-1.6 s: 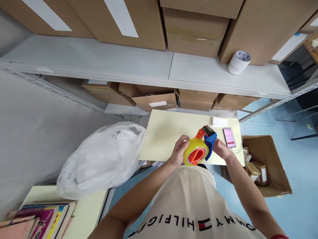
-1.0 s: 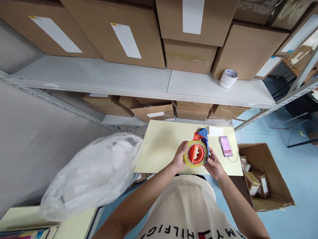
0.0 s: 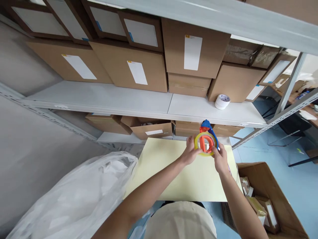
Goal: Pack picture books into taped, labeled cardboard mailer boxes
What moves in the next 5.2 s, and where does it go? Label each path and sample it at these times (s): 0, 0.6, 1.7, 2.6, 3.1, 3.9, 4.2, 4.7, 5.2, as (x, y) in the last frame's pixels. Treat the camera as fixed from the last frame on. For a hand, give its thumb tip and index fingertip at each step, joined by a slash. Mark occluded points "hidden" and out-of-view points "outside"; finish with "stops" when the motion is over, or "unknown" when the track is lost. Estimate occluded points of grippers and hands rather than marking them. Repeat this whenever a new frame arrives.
tape dispenser with yellow tape roll: (206, 140) (207, 109) stops
small peach picture book: outside outside outside outside outside outside outside (165, 185) (173, 185)
left hand: (203, 149)/(198, 134) (204, 113)/(201, 106) (159, 193)/(157, 191) outside unknown
right hand: (211, 146)/(212, 138) (213, 110)/(213, 111) (184, 181)/(186, 175) outside outside outside outside (159, 214)/(155, 198) (183, 169)/(184, 166)

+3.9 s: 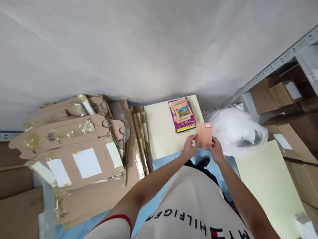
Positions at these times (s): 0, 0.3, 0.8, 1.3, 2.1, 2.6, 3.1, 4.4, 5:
small peach picture book: (204, 135) (249, 165) (310, 218) (316, 228) outside outside outside outside outside
left hand: (199, 141)/(198, 135) (248, 178)/(246, 166) (311, 221)/(295, 213) (312, 219)/(296, 213) (306, 212)/(287, 197) (310, 215)/(294, 206) (308, 211)/(289, 201) (312, 227)/(304, 219) (309, 220)/(296, 210)
right hand: (206, 144)/(206, 138) (248, 176)/(250, 167) (284, 218)/(288, 207) outside/(316, 221) outside outside outside/(316, 220) outside outside/(311, 219)

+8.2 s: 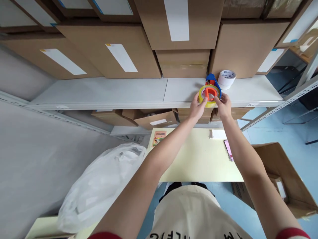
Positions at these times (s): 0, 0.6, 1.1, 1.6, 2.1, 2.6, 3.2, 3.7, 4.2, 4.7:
tape dispenser with yellow tape roll: (210, 93) (215, 153) (213, 157) (213, 158) (213, 154) (213, 159) stops
white foam wrapping sheet: hidden hidden hidden hidden hidden hidden hidden (37, 213) (50, 203) (68, 185)
left hand: (207, 98)/(203, 92) (210, 157)/(207, 154) (209, 160)/(207, 158) (209, 161)/(206, 159) (186, 172)/(185, 170) (137, 205)/(137, 198) (89, 215)/(77, 210) (57, 210)/(44, 196) (46, 201)/(31, 189) (78, 178)/(73, 169)
right hand: (214, 96)/(217, 93) (218, 158)/(221, 155) (216, 162)/(219, 160) (217, 162)/(220, 159) (205, 160)/(205, 156) (152, 180)/(151, 180) (96, 203)/(90, 209) (46, 193)/(56, 182) (73, 182)/(81, 174) (89, 162)/(95, 161)

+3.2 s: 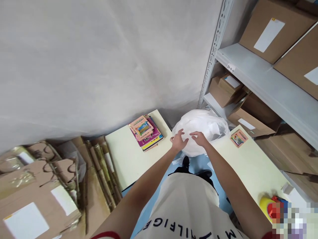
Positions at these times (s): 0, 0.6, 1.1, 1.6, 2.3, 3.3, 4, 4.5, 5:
white foam wrapping sheet: hidden (210, 126) (218, 128) (232, 128) (289, 163) (237, 167) (231, 166) (236, 165) (236, 165)
left hand: (187, 139)/(184, 129) (199, 127)/(199, 114) (208, 121)/(203, 106) (221, 123)/(220, 114) (262, 160)/(264, 142) (226, 146)/(228, 144) (220, 172)/(228, 154) (236, 155)/(235, 142) (229, 138)/(232, 138)
right hand: (192, 136)/(188, 136) (224, 122)/(223, 118) (234, 129)/(230, 125) (262, 132)/(249, 129) (310, 177)/(304, 174) (247, 193)/(248, 186) (233, 189)/(246, 179) (243, 163)/(246, 160) (238, 142)/(237, 141)

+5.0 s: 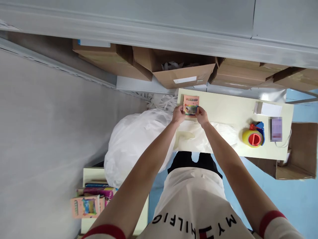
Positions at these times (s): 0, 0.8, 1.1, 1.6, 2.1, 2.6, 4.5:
small peach picture book: (191, 106) (225, 138) (225, 137) (225, 135) (235, 138) (224, 135) (213, 134)
white foam wrapping sheet: (206, 137) (206, 137) (206, 137) (206, 137) (216, 134) (214, 137) (212, 135)
left hand: (184, 112)/(187, 108) (217, 144)/(218, 135) (218, 142)/(218, 134) (220, 146)/(221, 136) (232, 147)/(233, 139) (220, 136)/(218, 143) (208, 137)/(207, 137)
right hand: (193, 110)/(193, 108) (234, 141)/(231, 140) (233, 139)/(230, 139) (230, 143)/(234, 136) (239, 145)/(240, 145) (218, 145)/(217, 139) (217, 142)/(219, 136)

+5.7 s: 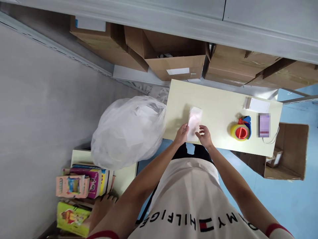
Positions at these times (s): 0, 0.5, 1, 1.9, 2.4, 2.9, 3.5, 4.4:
small peach picture book: (194, 124) (191, 124) (181, 101) (180, 93) (180, 93) (180, 93) (180, 93) hidden
white foam wrapping sheet: (194, 124) (191, 124) (181, 101) (180, 93) (180, 93) (180, 93) (180, 93) hidden
right hand: (195, 132)/(198, 126) (194, 132)/(197, 127) (184, 112)/(188, 108) (194, 136)/(196, 132) (196, 133)/(196, 130) (194, 142)/(194, 138) (176, 156)/(179, 150) outside/(96, 227)

